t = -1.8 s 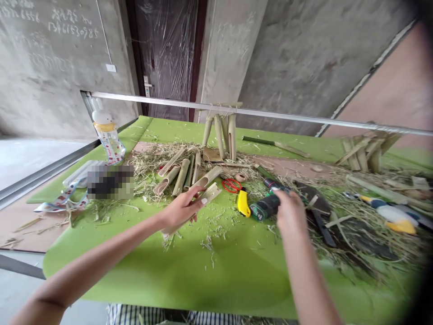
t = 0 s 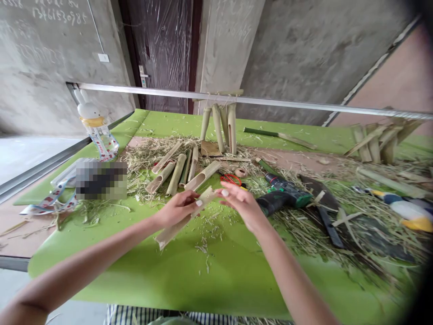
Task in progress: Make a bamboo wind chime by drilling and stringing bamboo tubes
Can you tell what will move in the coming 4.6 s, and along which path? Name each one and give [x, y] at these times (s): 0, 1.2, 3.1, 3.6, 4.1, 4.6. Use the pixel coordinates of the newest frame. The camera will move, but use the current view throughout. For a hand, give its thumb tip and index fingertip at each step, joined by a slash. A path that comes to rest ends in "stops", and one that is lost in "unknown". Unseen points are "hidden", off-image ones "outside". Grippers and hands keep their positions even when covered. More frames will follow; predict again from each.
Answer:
notched pale bamboo tube: [185, 218] [219, 194] [204, 178] [203, 218] [199, 220] [199, 220]
green and black cordless drill: [281, 197] [281, 193] [358, 182] [358, 182] [358, 182] hidden
left hand: [201, 205]/[203, 203] [221, 204]/[221, 191] [202, 196]/[200, 182] [206, 225]/[208, 217] [202, 208]/[205, 200] [192, 198]/[196, 194]
right hand: [222, 193]/[220, 185] [261, 188]/[300, 186] [301, 171]/[301, 170] [262, 186]/[265, 189] [283, 171]/[285, 170] [272, 182]/[270, 180]

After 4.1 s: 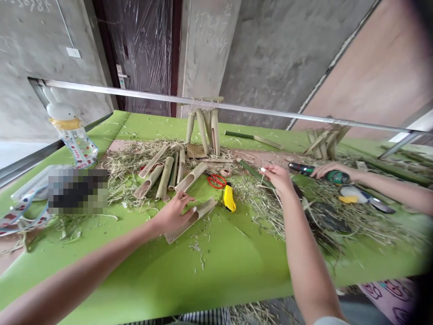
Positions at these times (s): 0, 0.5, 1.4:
left hand: [193, 209]/[195, 201] [183, 200]/[186, 196] [144, 213]/[149, 212]
right hand: [260, 170]/[261, 169] [252, 180]/[250, 178] [222, 182]/[219, 181]

